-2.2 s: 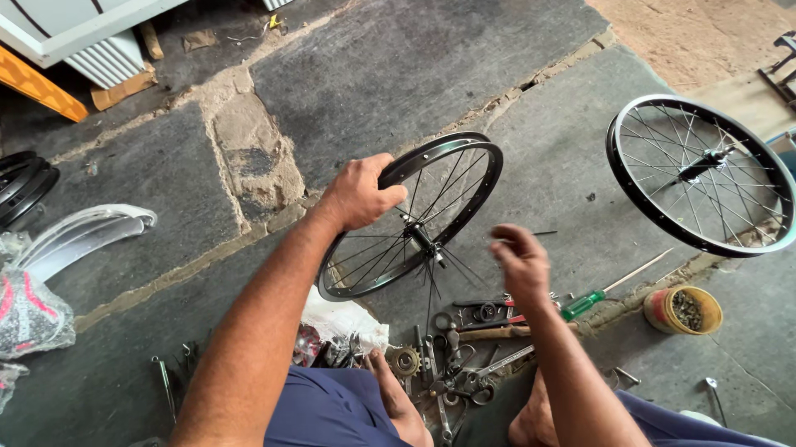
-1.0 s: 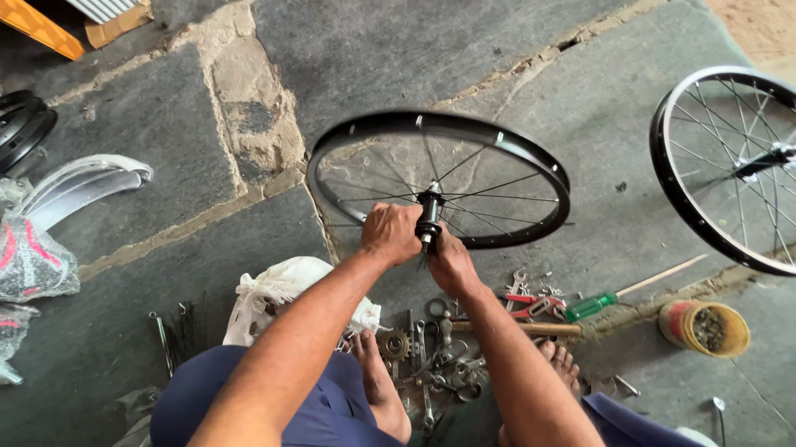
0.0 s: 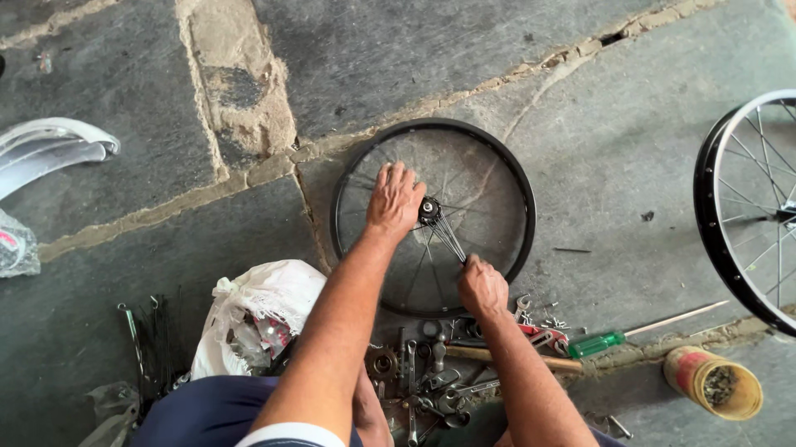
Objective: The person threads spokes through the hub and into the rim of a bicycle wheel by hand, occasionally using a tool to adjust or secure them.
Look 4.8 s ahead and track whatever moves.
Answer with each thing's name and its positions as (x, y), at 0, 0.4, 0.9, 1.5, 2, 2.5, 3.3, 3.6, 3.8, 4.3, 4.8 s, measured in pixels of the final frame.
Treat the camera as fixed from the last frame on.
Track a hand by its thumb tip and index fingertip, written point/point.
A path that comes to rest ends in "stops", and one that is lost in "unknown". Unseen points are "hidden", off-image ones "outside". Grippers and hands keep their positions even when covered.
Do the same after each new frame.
black bicycle wheel with loose spokes: (432, 216) (442, 209) (441, 210) (443, 208) (440, 208) (448, 209) (441, 209) (436, 211) (445, 215) (433, 206) (436, 202)
left hand: (418, 190)/(417, 187) (461, 239)/(431, 224) (471, 241)/(446, 227) (472, 240)/(447, 226) (464, 240)/(445, 226) (456, 239)/(450, 228) (436, 225)/(418, 217) (461, 255)/(456, 263) (467, 252)/(476, 259) (482, 246)/(464, 247) (509, 273)/(491, 267)
right hand: (462, 266)/(468, 267) (438, 284)/(453, 265) (459, 195)/(459, 189) (470, 185)/(465, 187) (468, 203)/(465, 200) (467, 226)/(476, 214) (465, 274)/(467, 265) (470, 271)/(464, 277) (473, 303)/(469, 308) (564, 295)/(565, 290) (562, 297)/(567, 290)

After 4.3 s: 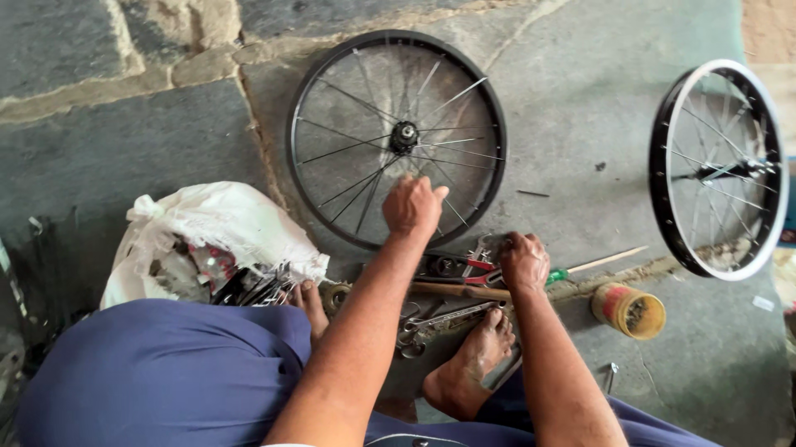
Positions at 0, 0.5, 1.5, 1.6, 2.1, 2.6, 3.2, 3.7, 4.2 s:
black bicycle wheel with loose spokes: (398, 140) (400, 136) (410, 150) stops
left hand: (446, 188)/(425, 188) (466, 218)/(448, 211) (472, 219)/(464, 221) (471, 219)/(464, 222) (472, 220)/(465, 223) (475, 250)/(475, 235) (476, 247)/(471, 240) stops
right hand: (507, 242)/(507, 237) (506, 243)/(511, 238) (483, 243)/(493, 240) (481, 245)/(491, 241) (482, 241)/(493, 240) (479, 246)/(483, 236) stops

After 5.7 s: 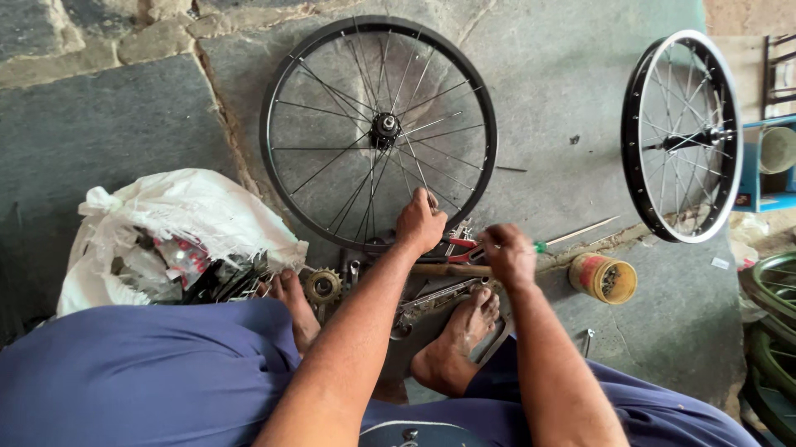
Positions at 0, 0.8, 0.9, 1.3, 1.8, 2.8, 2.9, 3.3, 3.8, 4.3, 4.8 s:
handful of small silver spoke nipples: hidden (489, 236) (489, 236) hidden hidden (513, 237) (507, 237) (492, 232) hidden hidden hidden
left hand: (439, 211)/(430, 203) (442, 210)/(433, 202) (442, 209)/(433, 202) (444, 208)/(434, 202) (448, 205)/(440, 200) (446, 202)/(440, 195) (447, 202)/(440, 196) (444, 204)/(439, 199) (449, 199)/(438, 194) (454, 202)/(443, 190) (455, 203)/(445, 192)
right hand: (480, 234)/(487, 234) (482, 236)/(505, 220) (471, 245)/(494, 227) (485, 237)/(482, 228) (460, 253)/(478, 226) (522, 232)/(519, 231) (518, 232)/(508, 228) (498, 236)/(494, 223) (505, 230)/(502, 222) (480, 226)/(480, 224) (472, 227)/(473, 221)

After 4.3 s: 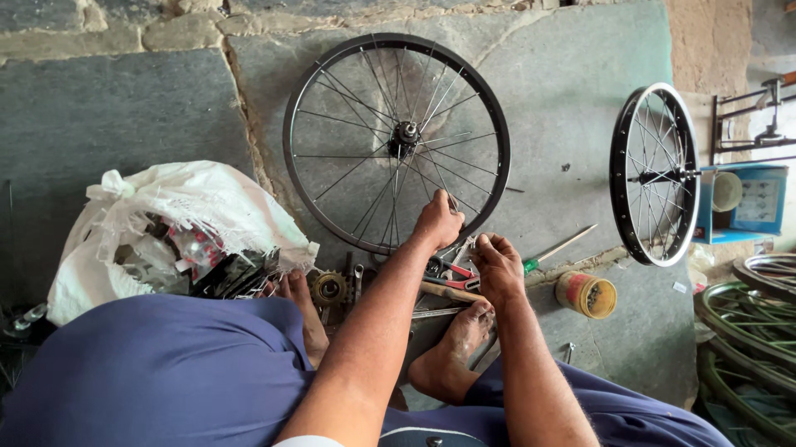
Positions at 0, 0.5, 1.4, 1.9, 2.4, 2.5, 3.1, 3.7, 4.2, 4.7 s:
black bicycle wheel with loose spokes: (398, 144) (399, 143) (402, 144) (397, 138) (398, 137) (397, 138) (397, 138) (408, 143) stops
left hand: (460, 213)/(448, 201) (461, 214)/(451, 203) (463, 216)/(451, 203) (463, 210)/(451, 201) (464, 210)/(452, 200) (463, 210)/(451, 199) (468, 217)/(456, 201) (473, 209)/(459, 190) (493, 203)/(489, 197) (477, 215)/(469, 210)
right hand: (484, 237)/(483, 235) (477, 238)/(477, 231) (472, 236)/(474, 229) (479, 232)/(482, 225) (474, 231)/(475, 225) (473, 230)/(474, 226) (475, 232)/(479, 224) (471, 225)/(472, 217) (476, 224)/(476, 217) (471, 230)/(471, 222)

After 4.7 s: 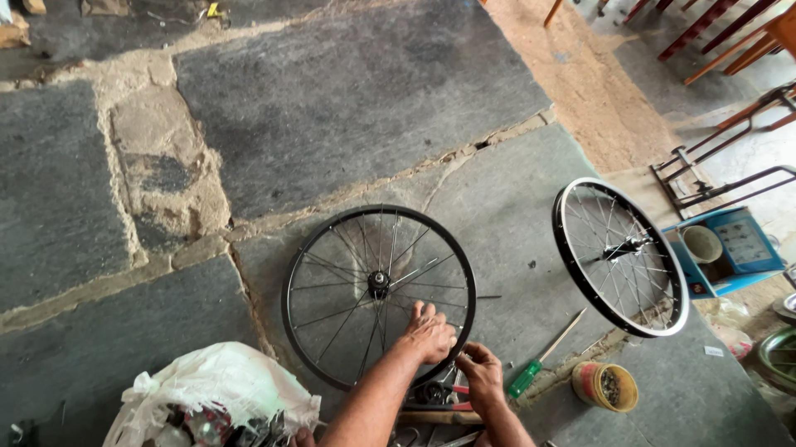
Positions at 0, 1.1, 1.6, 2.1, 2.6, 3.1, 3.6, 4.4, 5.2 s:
left hand: (452, 340)/(447, 336) (451, 341)/(445, 341) (448, 340)/(445, 342) (447, 338)/(445, 340) (448, 340)/(443, 339) (387, 307)/(372, 305) (402, 327)/(401, 324) (355, 301)/(360, 291) (372, 332)/(363, 336)
right hand: (457, 354)/(457, 346) (455, 356)/(457, 344) (456, 357)/(457, 343) (456, 356)/(459, 341) (469, 344)/(465, 342) (450, 336)/(459, 334) (411, 353)/(414, 352) (405, 357)/(413, 364) (406, 371)/(412, 371)

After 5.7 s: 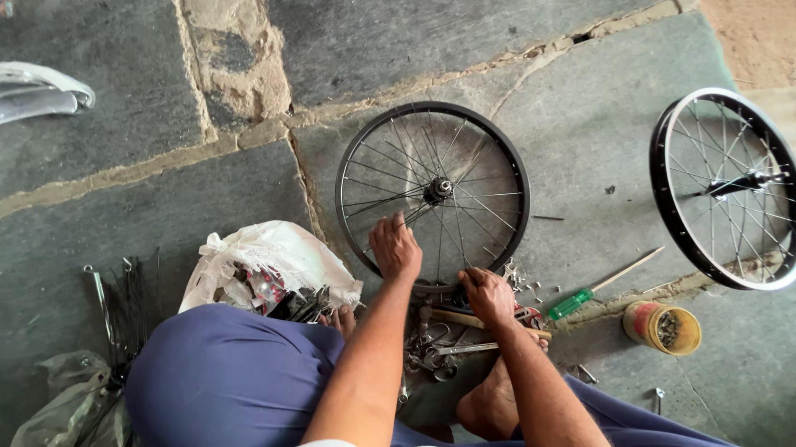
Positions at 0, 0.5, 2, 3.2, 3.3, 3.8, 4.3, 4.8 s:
left hand: (408, 229)/(400, 213) (393, 222)/(397, 212) (496, 250)/(483, 247) (504, 248)/(491, 247) stops
right hand: (461, 273)/(466, 276) (461, 275)/(466, 275) (527, 286)/(526, 275) (517, 273)/(519, 268) (514, 276)/(516, 271) (512, 276)/(512, 272) (514, 273)/(514, 267) (519, 269)/(524, 264)

